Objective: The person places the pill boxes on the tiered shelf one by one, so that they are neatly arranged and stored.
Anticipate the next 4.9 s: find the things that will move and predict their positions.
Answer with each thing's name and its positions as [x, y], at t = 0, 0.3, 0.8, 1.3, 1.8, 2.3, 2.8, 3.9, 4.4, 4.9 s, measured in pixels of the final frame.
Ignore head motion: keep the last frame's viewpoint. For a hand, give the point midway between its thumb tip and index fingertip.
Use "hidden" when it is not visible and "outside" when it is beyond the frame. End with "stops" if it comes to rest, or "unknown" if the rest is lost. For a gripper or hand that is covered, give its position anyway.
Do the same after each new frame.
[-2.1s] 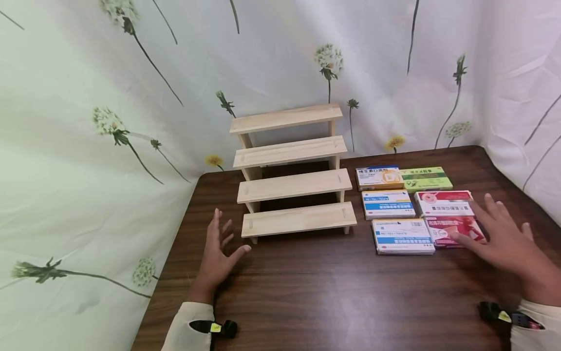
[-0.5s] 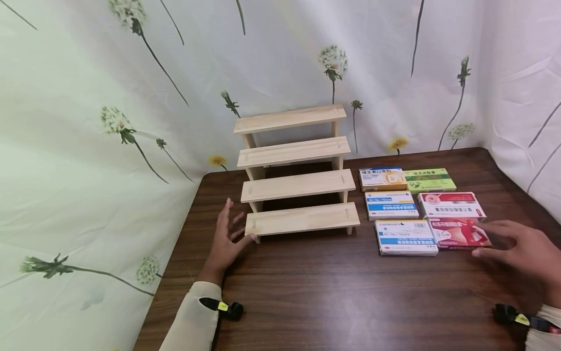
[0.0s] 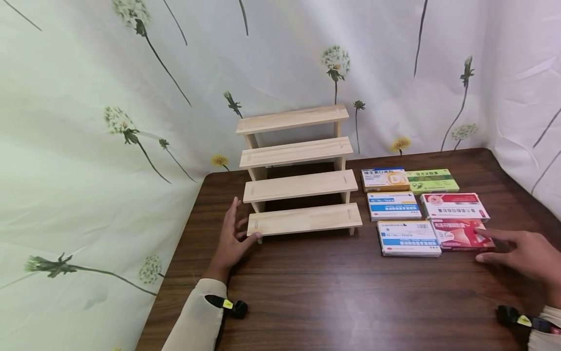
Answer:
red pill box: [462, 234] [462, 234] [462, 234] [462, 234] [462, 234] [462, 235] [462, 234] [467, 232] [466, 218] [444, 188]
right hand: [469, 245] [469, 245] [468, 245] [471, 242] [468, 237] [468, 239] [471, 238] [478, 235] [475, 223] [449, 190]

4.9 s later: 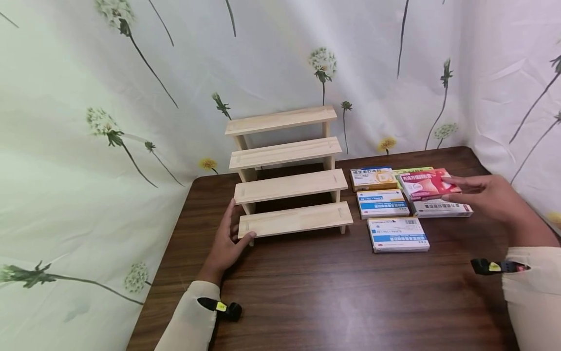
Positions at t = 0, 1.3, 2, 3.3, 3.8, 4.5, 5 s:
red pill box: [430, 184] [387, 130] [353, 108] [276, 107] [257, 113] [255, 118] [255, 120]
right hand: [435, 186] [387, 129] [354, 107] [276, 106] [256, 111] [253, 117] [253, 118]

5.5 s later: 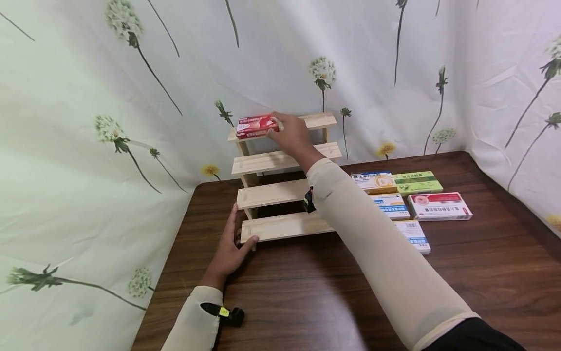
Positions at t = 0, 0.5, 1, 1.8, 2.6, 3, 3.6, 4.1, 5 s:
right hand: [257, 122] [271, 120] [288, 126] [322, 150] [360, 169] [378, 173] [406, 180] [424, 189] [442, 200]

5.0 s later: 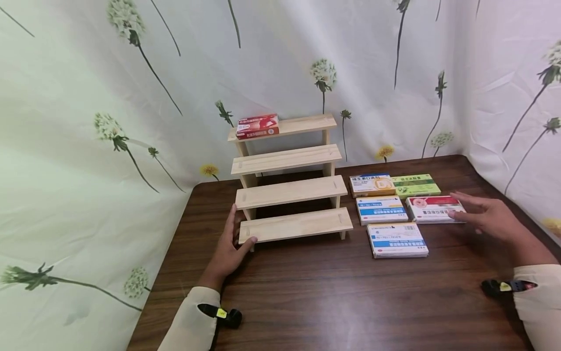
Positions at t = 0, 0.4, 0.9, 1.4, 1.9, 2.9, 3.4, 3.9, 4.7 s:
white pill box with red band: [437, 209] [437, 209] [437, 209] [438, 209] [438, 209] [442, 209] [445, 208] [446, 204] [428, 185]
right hand: [440, 202] [445, 205] [444, 210] [442, 211] [441, 212] [447, 208] [446, 204] [449, 202] [432, 184]

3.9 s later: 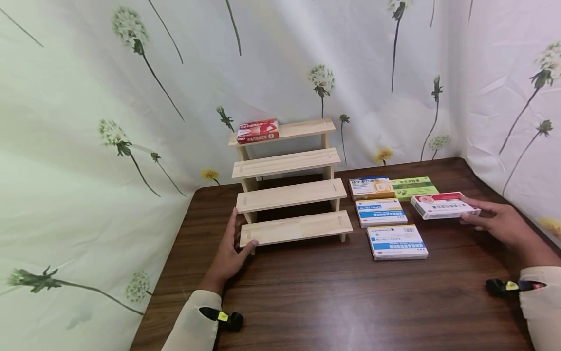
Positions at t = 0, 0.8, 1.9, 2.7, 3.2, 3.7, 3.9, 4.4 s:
white pill box with red band: [444, 205] [426, 187] [386, 150] [356, 128] [337, 124] [322, 126] [317, 126] [309, 125]
right hand: [447, 204] [430, 186] [389, 149] [358, 127] [339, 122] [324, 122] [319, 123] [310, 123]

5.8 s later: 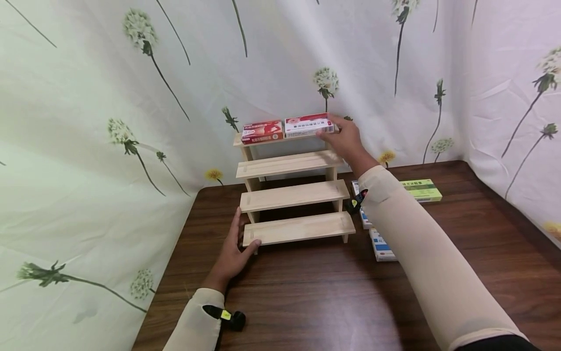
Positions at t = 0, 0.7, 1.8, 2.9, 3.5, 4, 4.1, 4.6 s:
right hand: [312, 122] [327, 131] [365, 155] [381, 187] [390, 204] [399, 220] [400, 223] [404, 234]

